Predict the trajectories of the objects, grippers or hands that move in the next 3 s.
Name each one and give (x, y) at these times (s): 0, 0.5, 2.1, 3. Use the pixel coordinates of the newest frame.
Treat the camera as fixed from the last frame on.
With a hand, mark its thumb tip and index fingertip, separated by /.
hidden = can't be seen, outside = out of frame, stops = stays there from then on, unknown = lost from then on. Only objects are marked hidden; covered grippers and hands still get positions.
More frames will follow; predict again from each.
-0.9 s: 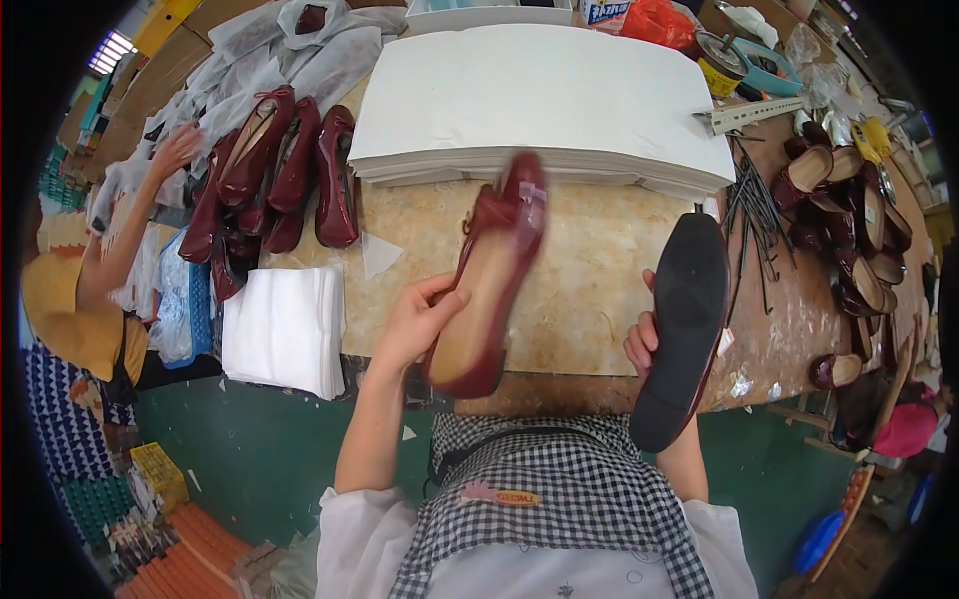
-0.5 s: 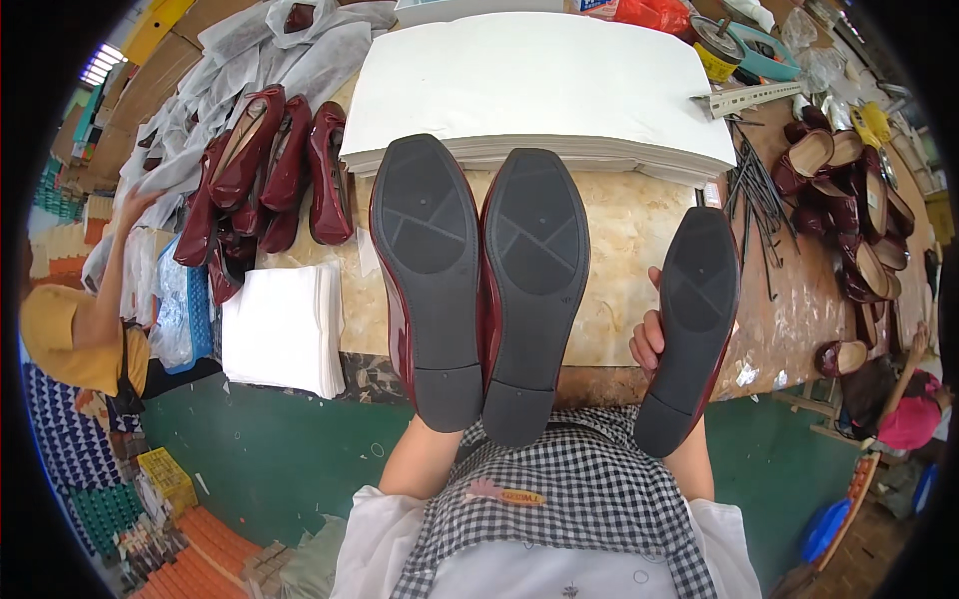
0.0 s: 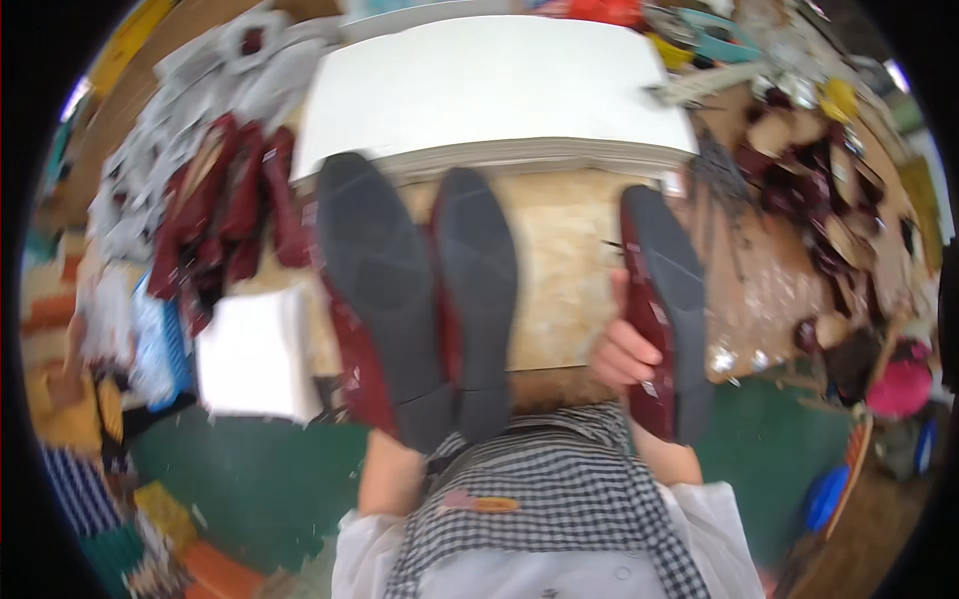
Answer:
burgundy ballet flat: (378, 299) (524, 243) stops
burgundy ballet flat: (475, 299) (462, 273) stops
burgundy ballet flat: (665, 314) (627, 294) (569, 268) (572, 249)
left hand: (426, 308)/(433, 280) (495, 162)/(477, 111) (607, 378)/(580, 370) (535, 329)/(535, 296)
right hand: (679, 312)/(612, 269) (645, 260)/(621, 256) (563, 242)/(571, 200) (575, 312)/(577, 251)

